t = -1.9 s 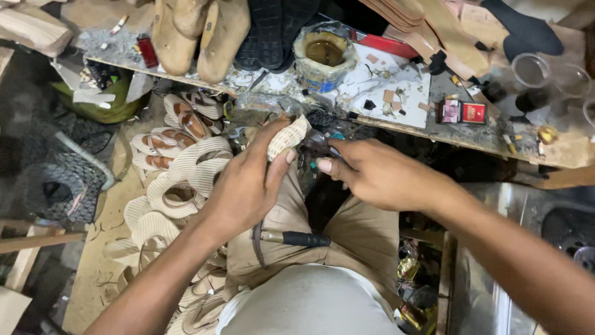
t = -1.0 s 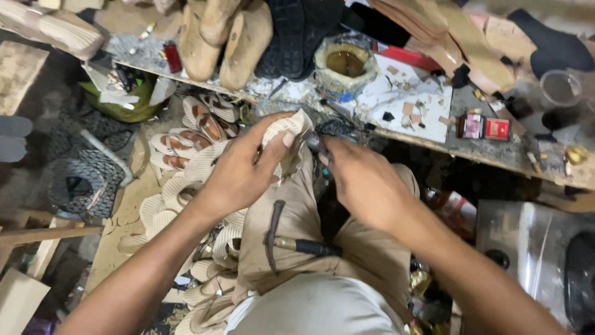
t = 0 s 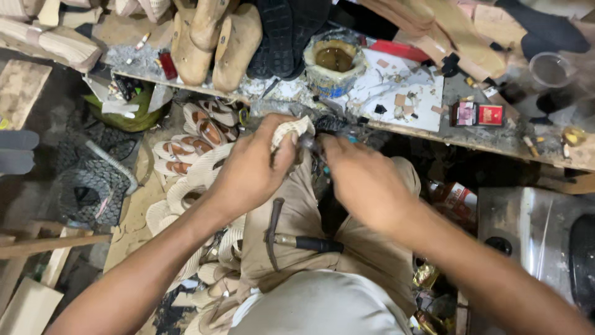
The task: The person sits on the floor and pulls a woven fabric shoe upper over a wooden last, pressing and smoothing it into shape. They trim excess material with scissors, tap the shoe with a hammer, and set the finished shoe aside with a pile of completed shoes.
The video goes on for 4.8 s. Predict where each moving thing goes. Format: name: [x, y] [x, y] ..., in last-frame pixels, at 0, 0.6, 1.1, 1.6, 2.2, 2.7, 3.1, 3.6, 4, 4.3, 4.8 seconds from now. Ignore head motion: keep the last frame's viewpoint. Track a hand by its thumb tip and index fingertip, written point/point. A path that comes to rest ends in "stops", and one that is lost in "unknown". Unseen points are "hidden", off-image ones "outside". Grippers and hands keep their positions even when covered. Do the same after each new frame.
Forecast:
cream woven shoe on a wooden last: [291, 136] [278, 144] [279, 148] [288, 152] [292, 167] [273, 165] [280, 168] [284, 157] [285, 161] [291, 161] [286, 178]
dark metal pincers: [314, 147] [298, 155] [298, 154] [303, 163] [318, 198] [311, 186] [306, 164] [297, 186] [294, 194] [289, 200] [289, 225]
left hand: [293, 138]/[294, 120] [280, 143]/[283, 127] [284, 141]/[293, 129] [297, 146]/[301, 130] [293, 176]/[300, 146] [265, 167]/[270, 150] [269, 173]/[276, 157] [263, 170]/[269, 153] [274, 191]/[275, 171] [270, 192]/[271, 170] [270, 223]/[262, 196]
right hand: [335, 166]/[333, 149] [316, 174]/[314, 155] [316, 181]/[310, 155] [314, 183]/[313, 165] [306, 196]/[309, 213] [291, 193]/[296, 180] [291, 173]/[294, 164] [290, 192]/[292, 186] [291, 207]/[299, 203] [302, 212]/[298, 197] [295, 237]/[299, 230]

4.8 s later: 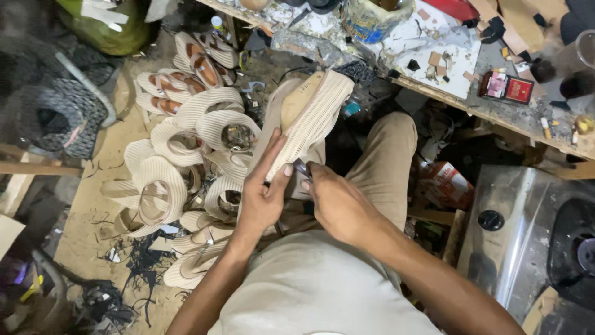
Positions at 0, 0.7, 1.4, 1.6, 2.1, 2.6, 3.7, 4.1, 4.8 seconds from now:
cream woven shoe on a wooden last: [311, 121] [309, 117] [311, 113] [304, 111] [308, 107] [299, 107] [297, 101] [300, 100] [289, 105]
dark metal pincers: [304, 172] [303, 167] [310, 162] [302, 152] [310, 149] [303, 148] [310, 149] [325, 140] [457, 37]
left hand: [287, 166]/[281, 137] [286, 164]/[275, 133] [287, 160]/[278, 125] [278, 151]/[271, 121] [287, 152]/[277, 115] [279, 142]/[267, 113] [284, 129]/[270, 109] [284, 129]/[276, 100] [280, 141]/[279, 114]
right hand: [310, 185]/[313, 180] [324, 181]/[315, 161] [328, 176]/[317, 159] [322, 172]/[310, 158] [320, 176]/[313, 164] [308, 172]/[306, 170] [290, 159]/[288, 178] [320, 156]/[324, 151] [439, 60]/[463, 36]

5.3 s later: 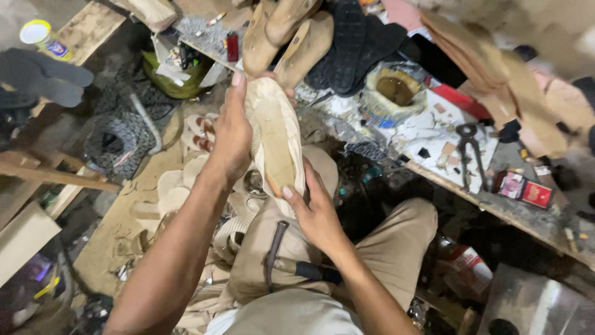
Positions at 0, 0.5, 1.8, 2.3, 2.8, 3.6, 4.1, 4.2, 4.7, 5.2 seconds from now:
cream woven shoe on a wooden last: [276, 142] [289, 143] [311, 165] [298, 163] [303, 163] [252, 152] [286, 173] [286, 167] [323, 184] [297, 184]
black-handled cobbler's hammer: [303, 269] [305, 255] [353, 193] [380, 235] [349, 200] [294, 268] [297, 277] stops
left hand: [251, 80]/[281, 84] [279, 77]/[298, 93] [280, 111]/[288, 126] [291, 100]/[326, 115] [268, 96]/[325, 114] [196, 95]/[219, 90] [262, 101]/[282, 101] [287, 102]/[303, 105] [297, 209]/[297, 171] [286, 196]/[293, 172]
right hand: [290, 192]/[303, 160] [298, 262]/[301, 246] [378, 195]/[351, 190] [373, 229]/[353, 204] [334, 208]/[333, 202] [303, 245]/[309, 233] [315, 190]/[320, 183] [314, 189]/[322, 171] [356, 180]/[346, 171] [320, 175]/[312, 162]

